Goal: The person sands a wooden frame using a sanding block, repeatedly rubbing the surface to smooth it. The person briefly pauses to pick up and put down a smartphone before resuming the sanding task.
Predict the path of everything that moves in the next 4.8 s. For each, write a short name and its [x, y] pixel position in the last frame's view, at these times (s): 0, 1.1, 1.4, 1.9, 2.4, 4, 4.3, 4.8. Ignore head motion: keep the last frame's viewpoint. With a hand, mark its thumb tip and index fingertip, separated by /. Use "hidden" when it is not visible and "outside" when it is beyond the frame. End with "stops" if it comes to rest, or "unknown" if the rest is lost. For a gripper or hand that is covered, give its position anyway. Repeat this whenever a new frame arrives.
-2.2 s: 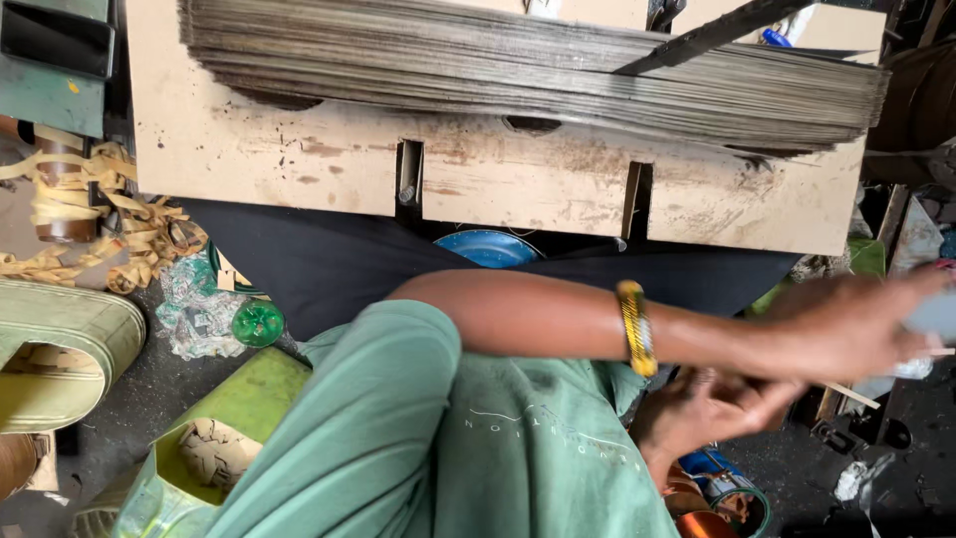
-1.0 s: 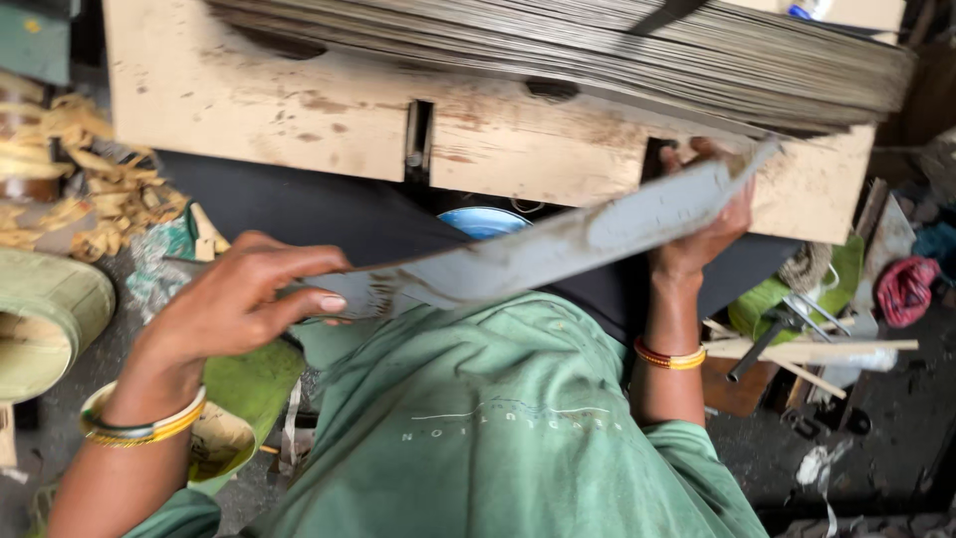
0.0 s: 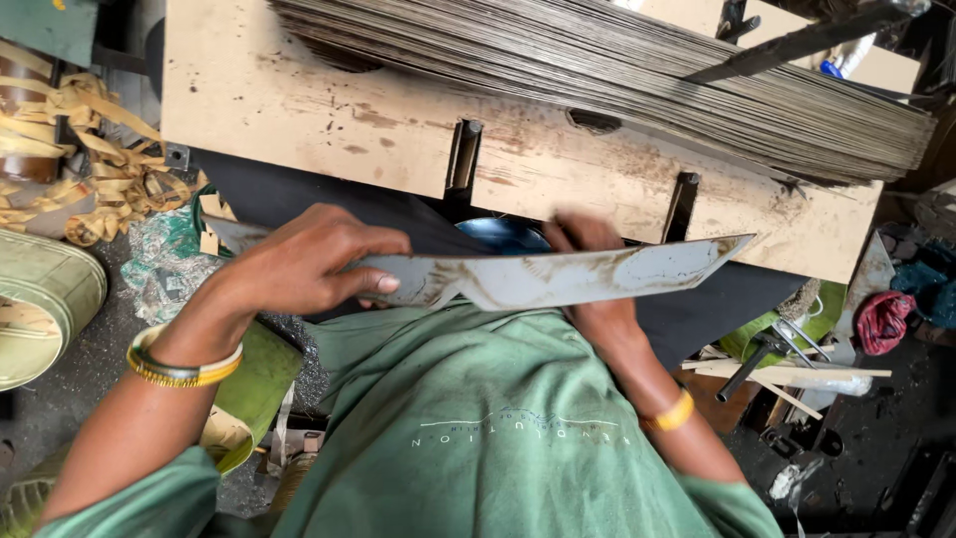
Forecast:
bundle of grey notched metal strips: [485, 281] [531, 209] [533, 207] [534, 202] [541, 204] [554, 211] stops
thin grey metal strip: hidden hidden hidden hidden hidden [620, 195] [634, 174] [621, 135]
left hand: [393, 289]/[397, 263] [502, 209]/[512, 178] [525, 239]/[525, 180] [524, 236]/[528, 179] [524, 250]/[529, 182] [576, 205]/[612, 185] [575, 175]/[608, 158] [569, 134]/[618, 117]
right hand: [554, 267]/[555, 235] [576, 249]/[606, 193] [573, 245]/[609, 191] [547, 233]/[568, 184] [550, 231]/[583, 196] [840, 213]/[845, 222] [862, 192]/[862, 217] [842, 191]/[845, 207]

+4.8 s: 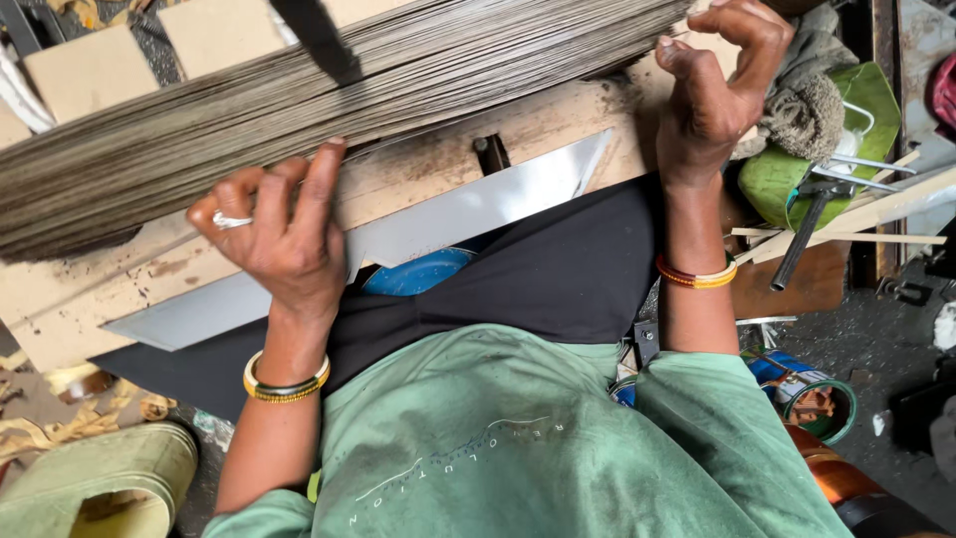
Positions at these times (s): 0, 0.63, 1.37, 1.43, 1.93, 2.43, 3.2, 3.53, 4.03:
dark metal prying blade: [320, 36] [320, 36] hidden hidden hidden [458, 163] [444, 189] hidden hidden
thin grey metal strip: [358, 151] [386, 185] hidden hidden hidden hidden hidden hidden hidden
left hand: [314, 180]/[334, 141] [331, 229]/[357, 175] [317, 155]/[308, 151] [316, 150]/[307, 140] [313, 145]/[319, 131] [323, 159]/[322, 134] [315, 155]/[318, 140] [308, 166]/[302, 178] [302, 164]/[293, 179]
right hand: [665, 39]/[675, 56] [649, 64]/[664, 51] [688, 61]/[662, 51] [692, 67]/[666, 39] outside [462, 147]/[494, 126] [454, 156]/[471, 157] unknown

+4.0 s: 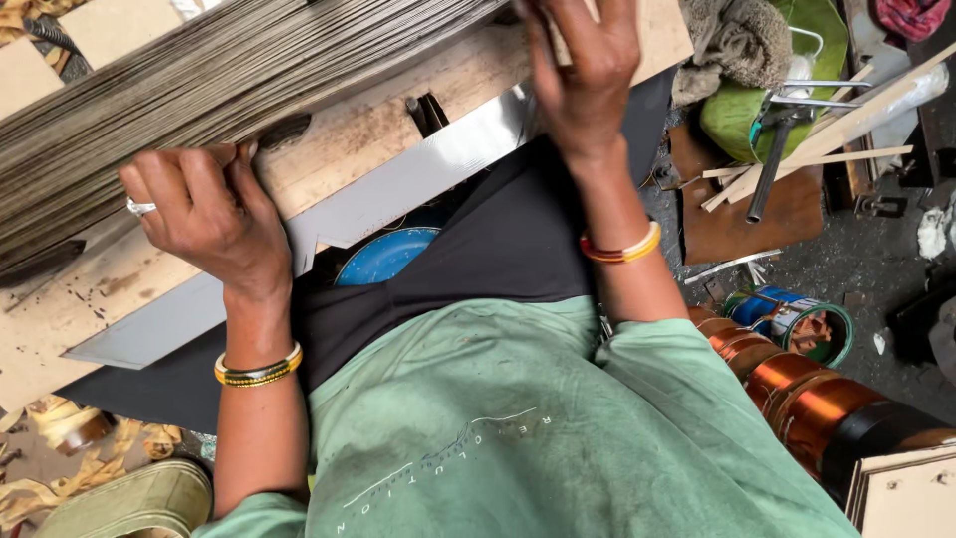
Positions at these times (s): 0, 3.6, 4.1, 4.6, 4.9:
right hand: [523, 8]/outside [674, 49]/[670, 50] unknown

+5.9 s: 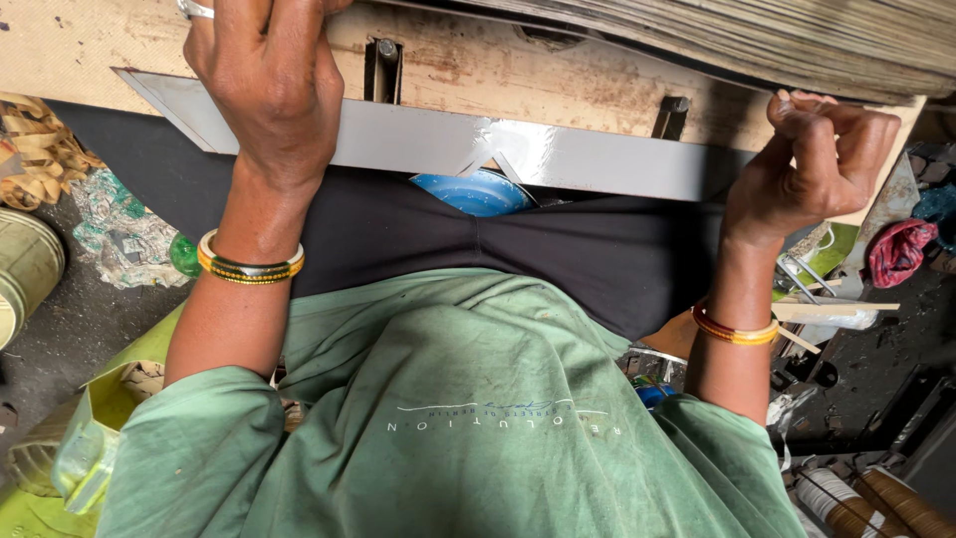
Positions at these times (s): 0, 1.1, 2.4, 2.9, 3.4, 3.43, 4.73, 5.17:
left hand: [292, 6]/outside [481, 168]/[473, 100] [147, 62]/[150, 46] unknown
right hand: [788, 93]/[783, 117] [518, 171]/[545, 113] [566, 143]/[574, 130] [561, 91]/[582, 74] [625, 44]/[639, 45] [629, 40]/[643, 46] [637, 23]/[647, 71] [658, 47]/[656, 66]

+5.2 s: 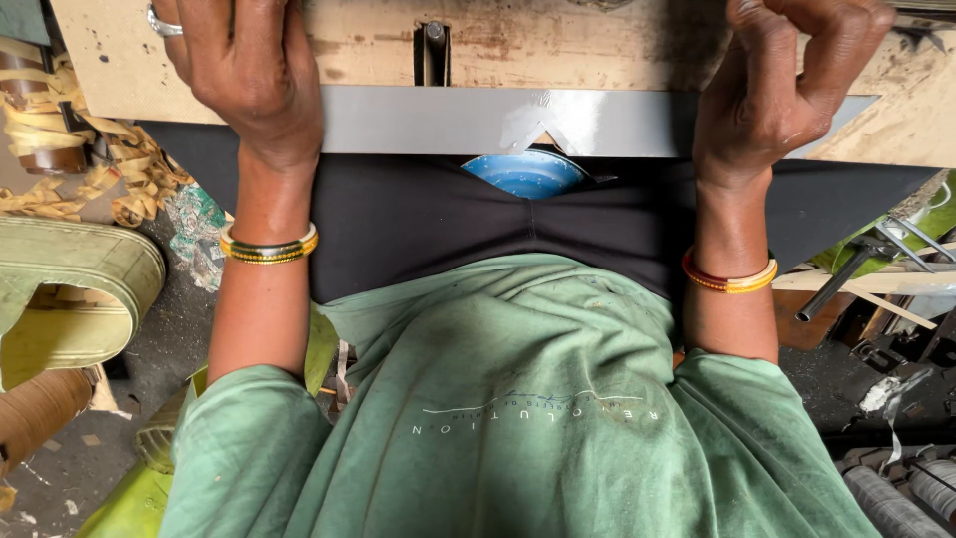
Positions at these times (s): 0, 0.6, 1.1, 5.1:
right hand: outside/[736, 8] [755, 5]/[765, 48] [716, 33]/[737, 24] [952, 34]/outside

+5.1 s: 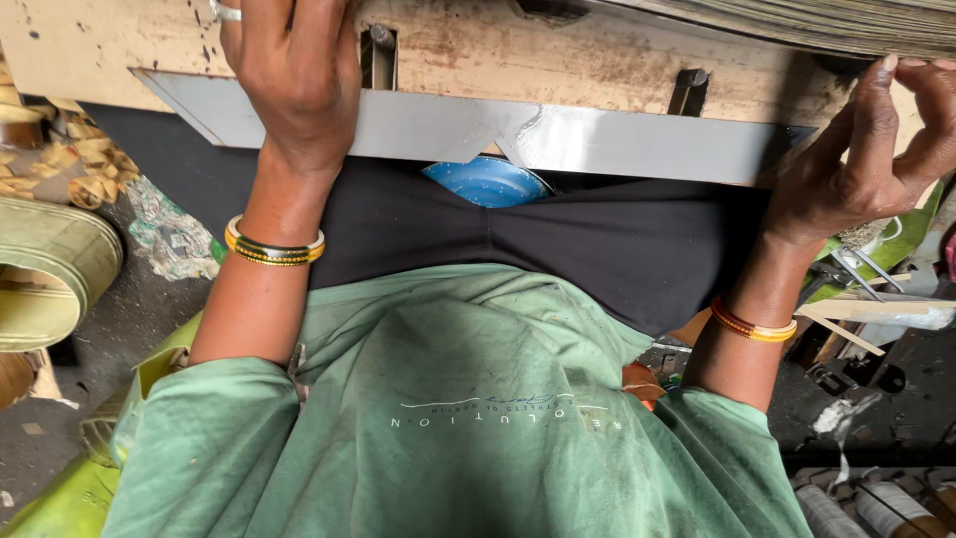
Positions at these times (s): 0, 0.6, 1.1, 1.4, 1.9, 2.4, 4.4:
left hand: outside outside [478, 173]/[466, 78] [472, 154]/[454, 89] [479, 176]/[462, 82] [479, 165]/[473, 88] unknown
right hand: [866, 78]/[868, 64] [835, 62]/[822, 93] [663, 126]/[672, 114] [495, 162]/[550, 95] [501, 164]/[548, 113] [518, 152]/[567, 107] [614, 115]/[635, 91]

